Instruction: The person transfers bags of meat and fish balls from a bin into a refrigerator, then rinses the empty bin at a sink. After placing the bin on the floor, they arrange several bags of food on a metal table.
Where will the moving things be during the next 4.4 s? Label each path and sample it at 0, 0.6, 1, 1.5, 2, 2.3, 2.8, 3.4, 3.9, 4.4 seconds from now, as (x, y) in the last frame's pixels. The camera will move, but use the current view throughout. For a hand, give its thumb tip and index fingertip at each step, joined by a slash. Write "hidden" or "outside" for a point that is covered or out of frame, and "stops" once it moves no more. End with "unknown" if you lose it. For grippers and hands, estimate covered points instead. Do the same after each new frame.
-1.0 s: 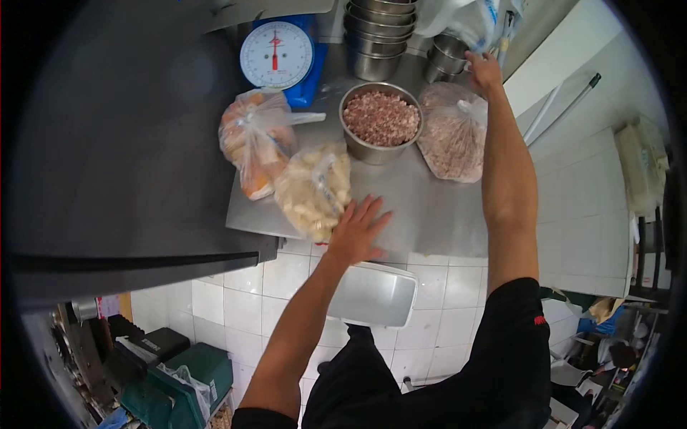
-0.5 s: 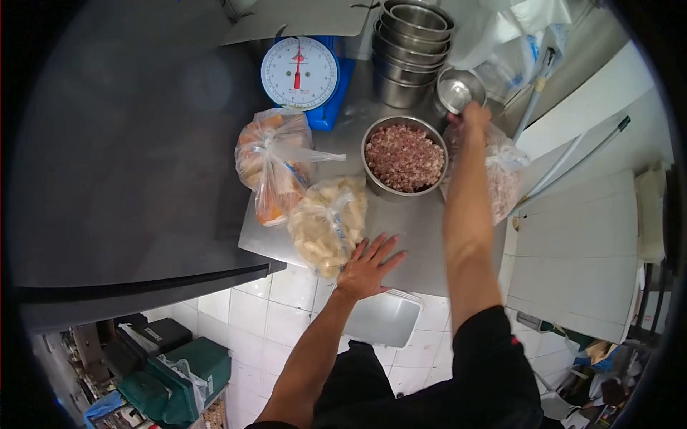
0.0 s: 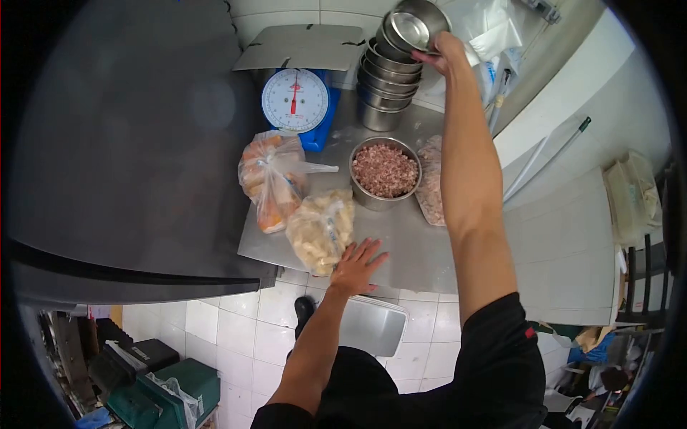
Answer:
small steel pot: (415, 27) (397, 36) stops
steel bowl of diced meat: (384, 173) (384, 173) (386, 182) (394, 247) (389, 203) (390, 210) stops
clear bag of minced meat: (432, 180) (449, 177) (447, 180) (391, 171) (360, 149) stops
clear bag of pale fish balls: (321, 230) (321, 230) (321, 230) (321, 230) (321, 230) (321, 230) (321, 223) (326, 224) (328, 217) (339, 217)
clear bag of orange food: (273, 178) (273, 178) (273, 178) (273, 178) (273, 178) (273, 178) (276, 186) (270, 205) (267, 198) (260, 197)
left hand: (377, 286)/(387, 252) (380, 280)/(388, 248) (379, 219)/(381, 214) (379, 284)/(381, 281) (380, 242)/(382, 239) (303, 193)/(304, 175) (262, 184)/(259, 164) (256, 195)/(253, 166) (251, 193)/(245, 171) (246, 232)/(234, 218)
right hand: (434, 36)/(431, 34) (437, 189)/(446, 192) (460, 176)/(479, 166) (414, 171)/(415, 149) (394, 153)/(410, 135) (409, 269)/(414, 258) (304, 270)/(304, 234) (325, 272)/(324, 244) (324, 262)/(333, 237) (340, 251)/(353, 232)

